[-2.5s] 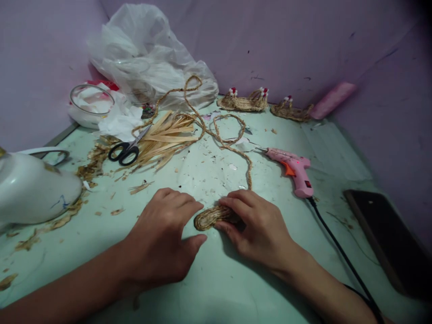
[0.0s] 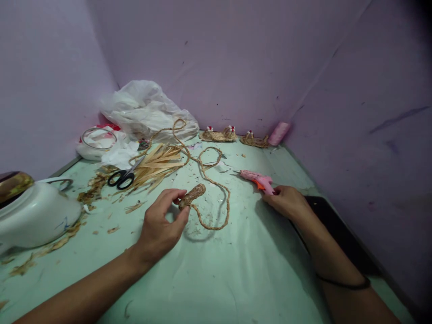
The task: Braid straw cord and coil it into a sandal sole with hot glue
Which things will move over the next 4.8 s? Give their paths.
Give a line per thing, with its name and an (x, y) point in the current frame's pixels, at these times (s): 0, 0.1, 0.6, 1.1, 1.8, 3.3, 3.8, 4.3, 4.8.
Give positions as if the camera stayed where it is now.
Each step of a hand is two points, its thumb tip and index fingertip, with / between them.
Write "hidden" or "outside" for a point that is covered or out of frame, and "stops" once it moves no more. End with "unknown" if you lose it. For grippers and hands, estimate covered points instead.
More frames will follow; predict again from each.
coiled straw sandal sole: (192, 195) (193, 195) (188, 197) (191, 199) (191, 199) (192, 199) (191, 200) (192, 200) (190, 224)
pink hot glue gun: (260, 181) (262, 180) (253, 188) (242, 209) (241, 212) (250, 207) (251, 204) (250, 200) (263, 176)
left hand: (185, 206)/(186, 194) (185, 207)/(186, 195) (184, 209)/(183, 198) (185, 210)/(185, 200) (185, 211)/(186, 203) (187, 211)/(187, 206) (186, 211)/(187, 206) (185, 212)/(186, 206) (181, 229)/(186, 218)
right hand: (260, 197)/(268, 200) (264, 194)/(267, 194) (248, 211)/(243, 202) (237, 225)/(234, 220) (235, 227)/(234, 226) (242, 221)/(242, 220) (243, 218)/(243, 220) (242, 215)/(241, 215) (263, 178)/(267, 187)

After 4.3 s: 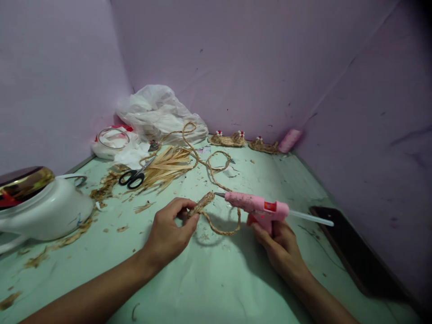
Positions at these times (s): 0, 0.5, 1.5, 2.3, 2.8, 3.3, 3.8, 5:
coiled straw sandal sole: (202, 203) (199, 227) (199, 226) (199, 226) (203, 223) (204, 222) (204, 221) (198, 226)
pink hot glue gun: (261, 208) (274, 184) (274, 190) stops
left hand: (195, 215)/(196, 210) (189, 232)/(194, 222) (192, 234)/(197, 226) (198, 235)/(198, 223) (197, 230)/(200, 228) (198, 230)/(198, 234) (197, 229)/(202, 234) (198, 232)/(207, 222)
right hand: (254, 222)/(251, 222) (274, 185)/(278, 195) (213, 236)/(216, 245) (209, 234)/(215, 245) (222, 237)/(225, 241) (228, 220)/(223, 224) (219, 213)/(218, 216) (210, 228)/(203, 232)

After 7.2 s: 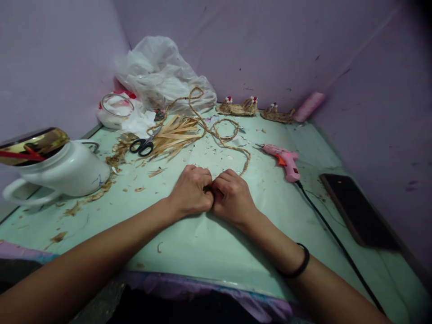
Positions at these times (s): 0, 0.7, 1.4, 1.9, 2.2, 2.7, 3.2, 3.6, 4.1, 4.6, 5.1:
coiled straw sandal sole: (209, 188) (212, 187) (216, 185) (209, 189) (211, 189) (217, 187) (217, 184) (196, 157) (212, 176) stops
pink hot glue gun: (284, 158) (284, 158) (284, 158) (284, 158) (284, 158) (282, 155) (282, 158) (286, 147) (273, 171) (274, 174) (266, 178)
left hand: (206, 191)/(209, 196) (208, 191)/(208, 195) (206, 179)/(209, 166) (206, 185)/(210, 192) (208, 186)/(206, 192) (213, 189)/(211, 192) (212, 188)/(206, 190) (194, 161)/(193, 158) (201, 180)/(208, 174) stops
right hand: (217, 194)/(214, 199) (218, 193)/(214, 198) (253, 164)/(249, 163) (213, 189)/(208, 189) (217, 185)/(211, 187) (286, 163)/(291, 171) (283, 167)/(284, 171) (283, 164)/(287, 157) (278, 181)/(269, 179) (278, 187)/(271, 183) (272, 190)/(264, 188)

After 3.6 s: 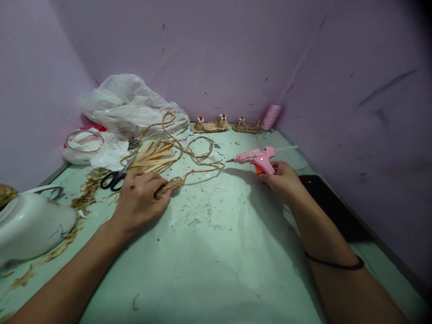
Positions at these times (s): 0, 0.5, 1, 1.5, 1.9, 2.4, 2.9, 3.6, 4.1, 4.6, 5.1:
coiled straw sandal sole: (171, 185) (189, 203) (187, 199) (189, 200) (189, 200) (190, 203) (193, 207) (196, 211) (195, 211) (194, 211) (194, 217)
pink hot glue gun: (259, 158) (246, 187) (249, 190) (242, 195) (243, 195) (243, 194) (242, 195) (239, 196) (238, 198) (243, 189) (258, 165)
left hand: (170, 189)/(170, 186) (180, 208)/(185, 201) (178, 204)/(182, 198) (179, 206)/(185, 200) (179, 205)/(184, 199) (179, 208)/(187, 203) (182, 210)/(190, 206) (184, 215)/(191, 210) (181, 215)/(187, 217) (182, 216)/(186, 219) (184, 218)/(192, 217)
right hand: (259, 176)/(261, 168) (249, 200)/(244, 196) (252, 205)/(246, 200) (247, 208)/(241, 206) (247, 208)/(242, 207) (248, 208)/(243, 205) (247, 208)/(241, 206) (244, 210)/(239, 206) (244, 211)/(240, 210) (245, 203)/(242, 200) (259, 168)/(264, 180)

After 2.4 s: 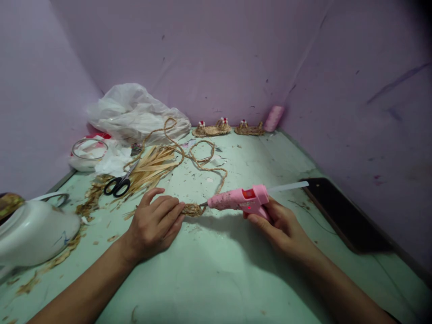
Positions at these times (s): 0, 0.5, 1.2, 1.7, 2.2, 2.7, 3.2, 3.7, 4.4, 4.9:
coiled straw sandal sole: (190, 210) (192, 213) (196, 218) (195, 218) (194, 217) (194, 224) (193, 225) (193, 224) (198, 222) (201, 222)
braided straw cord: (200, 167) (200, 167) (200, 167) (200, 167) (200, 167) (200, 167) (200, 170) (200, 170) (202, 174) (203, 175)
pink hot glue gun: (244, 200) (242, 201) (239, 203) (238, 204) (244, 195) (260, 168) (260, 175) stops
left hand: (179, 215)/(187, 209) (182, 217)/(190, 213) (184, 221)/(190, 217) (181, 222)/(187, 224) (182, 223)/(185, 226) (184, 226)/(191, 225) (185, 225)/(194, 219) (186, 224)/(196, 213) (190, 211)/(193, 215) (195, 220)/(196, 229)
right hand: (249, 214)/(244, 211) (249, 215)/(242, 212) (245, 216)/(240, 212) (245, 218)/(241, 217) (246, 210)/(244, 206) (261, 171)/(267, 184) (216, 218)/(215, 219) (210, 210)/(209, 213) (203, 233)/(207, 236) (207, 226)/(212, 227)

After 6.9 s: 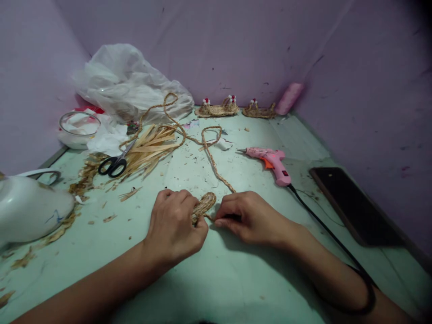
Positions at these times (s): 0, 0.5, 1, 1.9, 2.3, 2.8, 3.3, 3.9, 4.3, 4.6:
coiled straw sandal sole: (203, 206) (194, 199) (187, 190) (181, 184) (180, 184) (180, 184) (181, 184) (183, 186) stops
braided straw cord: (211, 158) (195, 150) stops
pink hot glue gun: (271, 160) (269, 157) (271, 142) (237, 168) (233, 173) (236, 169) (240, 166) (242, 161) (243, 160) (245, 156)
left hand: (199, 214)/(199, 210) (191, 204)/(192, 196) (185, 198)/(186, 193) (180, 193)/(180, 189) (181, 192)/(181, 189) (181, 193)/(181, 189) (181, 193)/(181, 189) (181, 194)/(182, 188) stops
right hand: (219, 223)/(216, 228) (270, 169)/(284, 176) (265, 167)/(261, 165) (244, 189)/(236, 174) (239, 191)/(231, 179) (243, 189)/(238, 181) (246, 186)/(242, 179) (247, 182)/(245, 178) (248, 181)/(246, 175) (250, 177)/(247, 172)

